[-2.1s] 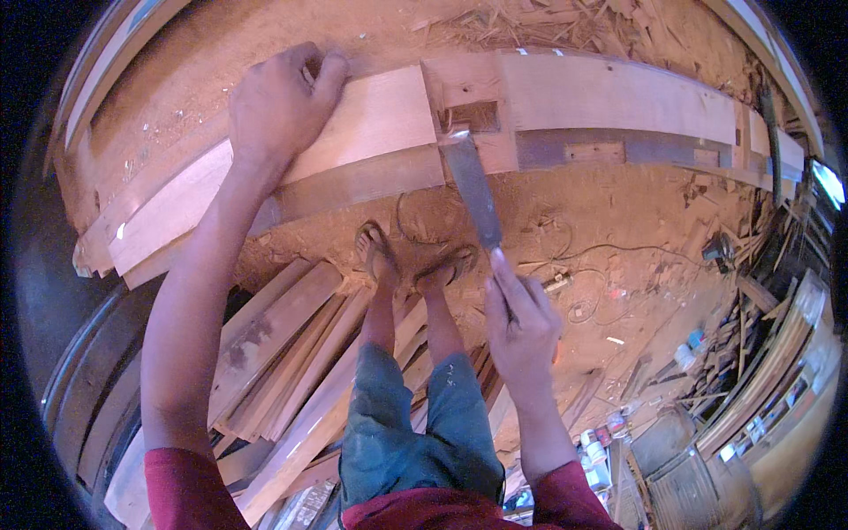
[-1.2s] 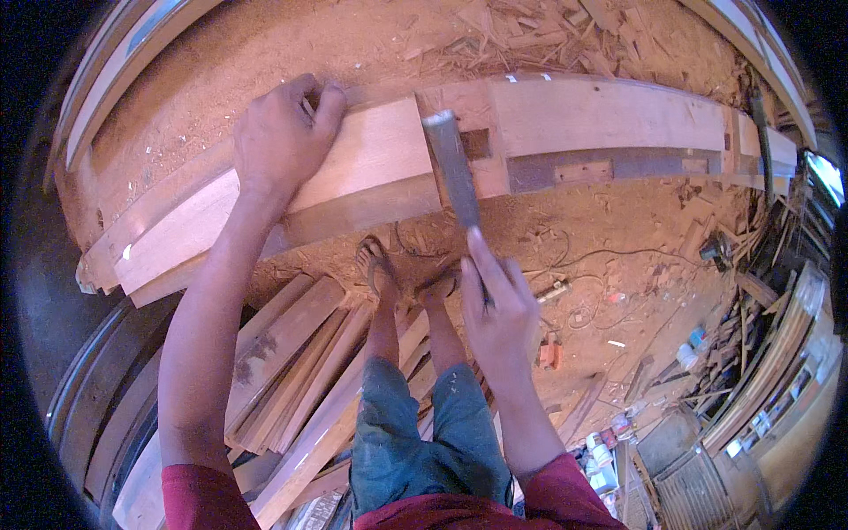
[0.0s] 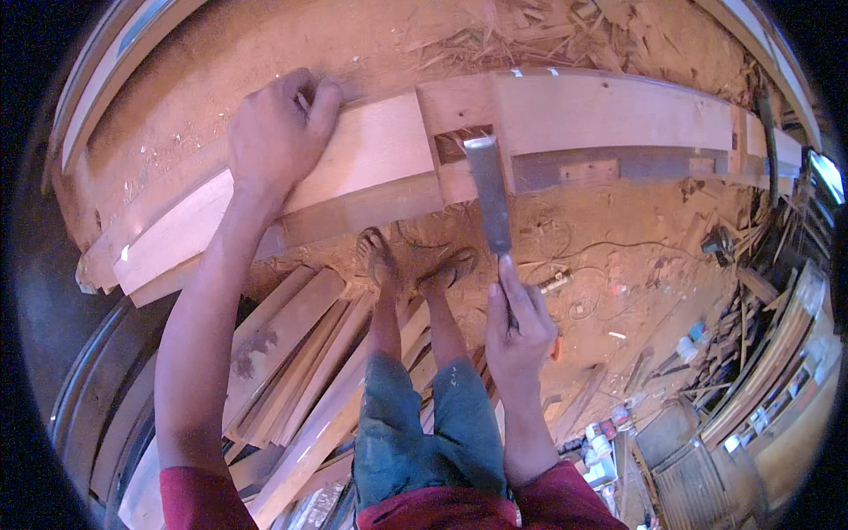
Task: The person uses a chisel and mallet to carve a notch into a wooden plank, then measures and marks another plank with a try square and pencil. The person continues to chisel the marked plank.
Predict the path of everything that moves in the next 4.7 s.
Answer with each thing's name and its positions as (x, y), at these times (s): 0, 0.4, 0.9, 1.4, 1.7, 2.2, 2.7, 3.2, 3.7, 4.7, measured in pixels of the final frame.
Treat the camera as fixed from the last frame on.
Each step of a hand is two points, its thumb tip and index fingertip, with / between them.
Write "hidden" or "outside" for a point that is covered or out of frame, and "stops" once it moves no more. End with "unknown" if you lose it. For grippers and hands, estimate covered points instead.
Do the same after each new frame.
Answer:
wide steel chisel with wooden handle: (500, 241) (502, 232) (502, 238) (490, 279) (499, 263) (505, 254) (506, 259) (510, 246) (545, 230) (548, 184)
right hand: (499, 290)/(508, 258) (498, 279)/(509, 248) (505, 287)/(513, 254) (488, 353)/(500, 304) (516, 328)/(502, 291) (507, 323)/(516, 287) (510, 313)/(518, 281) (516, 308)/(522, 277) (571, 288)/(571, 260) (551, 228)/(557, 199)

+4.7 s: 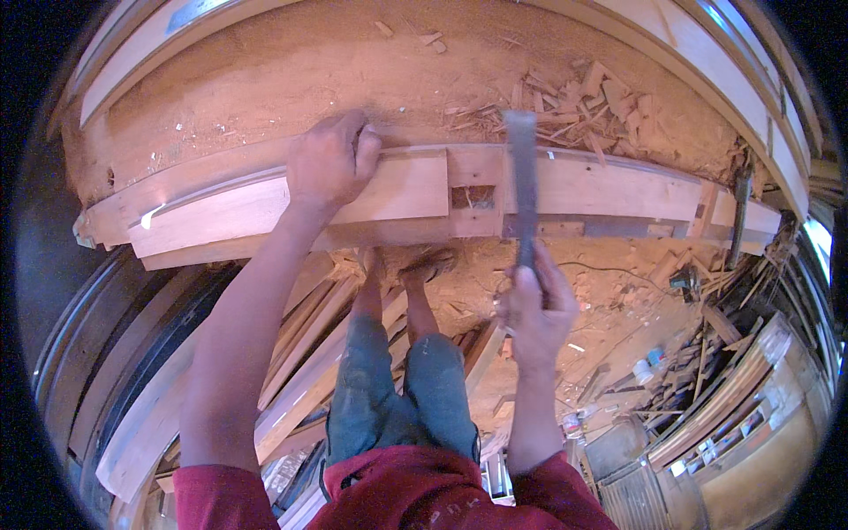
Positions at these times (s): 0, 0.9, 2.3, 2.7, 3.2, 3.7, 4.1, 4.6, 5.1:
wide steel chisel with wooden handle: (526, 228) (666, 216) (658, 111) stops
hatchet with dark handle: hidden (759, 227) (774, 171) (771, 139) (776, 152) stops
wooden plank with chiseled notches: (576, 193) (576, 193) (555, 191) (552, 190) (536, 191) (572, 176) (565, 172) (544, 178) (540, 175)
left hand: (367, 130)/(356, 132) (411, 190)/(412, 160) (541, 189)/(483, 247) (525, 174)/(497, 191) (502, 173)/(492, 179) (548, 143)/(533, 169) (557, 127)/(526, 136) (707, 197)/(698, 186) (699, 192)/(694, 184)
right hand: (520, 268)/(530, 244) (635, 248)/(641, 241) (765, 205)/(772, 188) (770, 169)/(778, 151) (730, 225)/(719, 233) (754, 206)/(735, 199) (751, 201)/(734, 195) (743, 211)/(731, 208) (746, 208)/(736, 205)

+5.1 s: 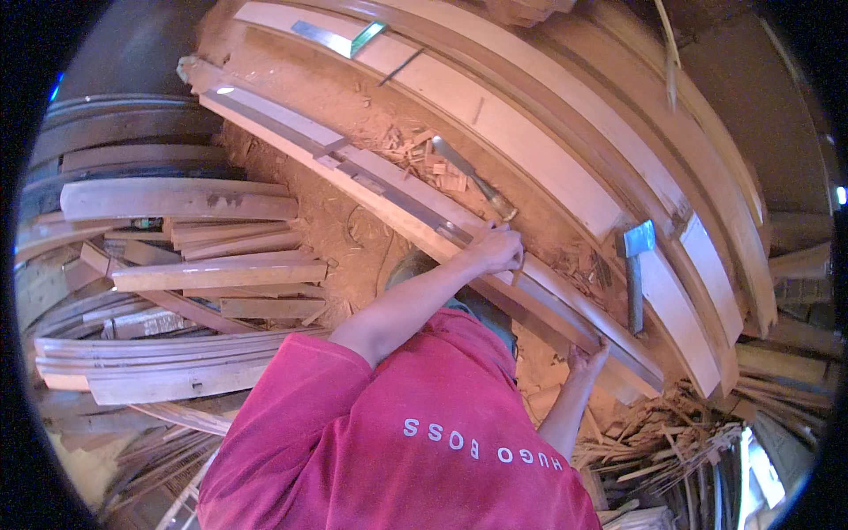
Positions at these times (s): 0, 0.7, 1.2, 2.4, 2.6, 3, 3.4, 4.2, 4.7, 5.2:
wooden plank with chiseled notches: (424, 216) (430, 219) (429, 220) (279, 347) (249, 352) (203, 330) (178, 306) (153, 300) (159, 285) (165, 284)
left hand: (512, 263)/(513, 257) (351, 149)/(340, 151) (368, 180)/(368, 181) (317, 344)/(315, 307) (303, 344)/(296, 305) (263, 319)/(251, 287) (251, 294)/(247, 273) (157, 290)/(147, 320) (165, 277)/(154, 300) (166, 271)/(154, 295)
right hand: (605, 334)/(596, 329) (610, 336)/(602, 330) (617, 362)/(612, 346) unknown

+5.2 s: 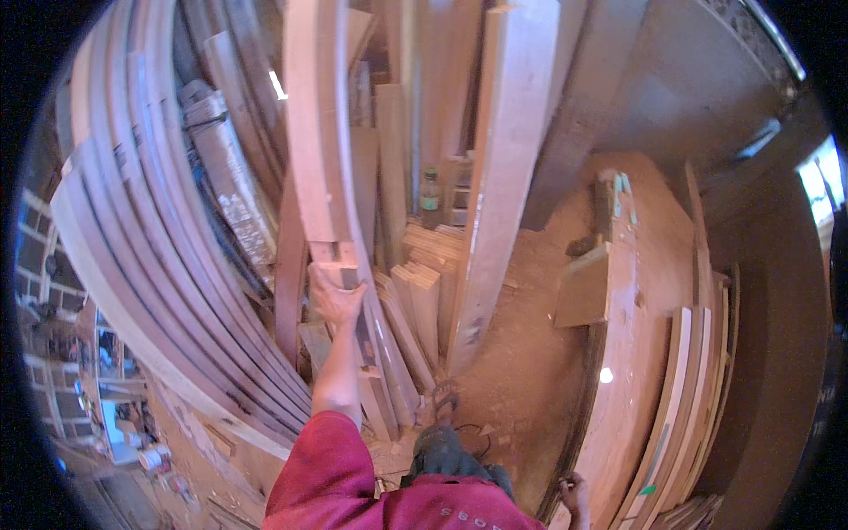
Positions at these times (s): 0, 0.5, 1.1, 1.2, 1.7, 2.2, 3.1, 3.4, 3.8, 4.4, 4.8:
wooden plank with chiseled notches: (342, 291) (372, 322) hidden hidden hidden hidden hidden hidden hidden hidden hidden
long pale wooden plank with pencil marks: (696, 391) (696, 391) (696, 391) (696, 391) (696, 391) (696, 391) outside outside outside outside outside
left hand: (363, 286)/(311, 265) (375, 305)/(332, 285) (508, 470)/(510, 453) (509, 485)/(511, 470) outside/(581, 523) outside outside outside (632, 526)/(648, 524) (645, 518)/(655, 518) outside
right hand: (561, 483)/(565, 475) (530, 510)/(535, 508) outside outside outside outside outside outside outside outside outside

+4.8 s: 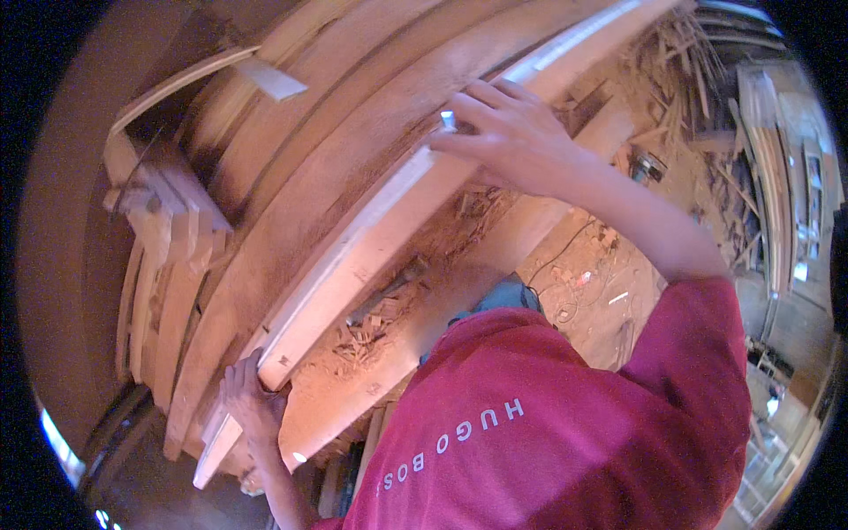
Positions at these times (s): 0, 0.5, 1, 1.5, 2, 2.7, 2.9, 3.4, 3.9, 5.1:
long pale wooden plank with pencil marks: (391, 219) (462, 327) (456, 325) (427, 329) (389, 355) stops
steel try square with green handle: (260, 398) (260, 398) (260, 398) (260, 398) (260, 398) (260, 398) (260, 398) (272, 384) hidden (511, 484)
left hand: (283, 382)/(259, 350) (389, 420)/(377, 395) (409, 392)/(396, 369) (381, 391)/(366, 382) (448, 376)/(434, 370) (357, 455)/(345, 456) (312, 419)/(297, 422) (272, 369)/(263, 366) (374, 359)/(371, 337) (557, 504)/(567, 493)
right hand: (477, 164)/(435, 142) (541, 281)/(524, 268) (528, 279)/(514, 267) (481, 290)/(469, 279) (520, 336)/(514, 323) (568, 284)/(566, 280) (553, 307)/(557, 302) (512, 385)/(517, 376) (472, 420)/(475, 416) (451, 486)/(461, 484)

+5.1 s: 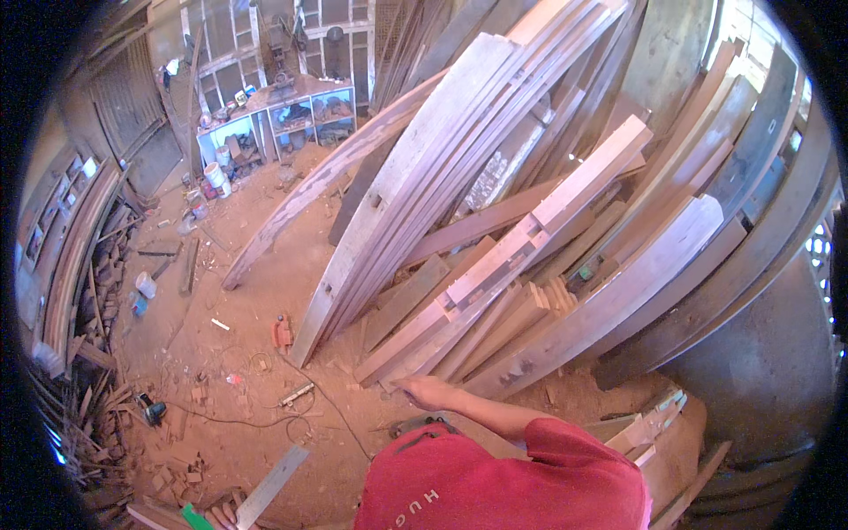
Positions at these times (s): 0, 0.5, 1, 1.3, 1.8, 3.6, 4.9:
steel try square with green handle: (258, 501) outside outside outside outside outside outside
dark pencil: outside outside outside outside outside (277, 490) (238, 486)
left hand: (195, 516)/(192, 488) outside outside outside outside outside outside
right hand: (404, 398)/(395, 384) (329, 501)/(321, 489) outside outside outside outside outside/(211, 522)

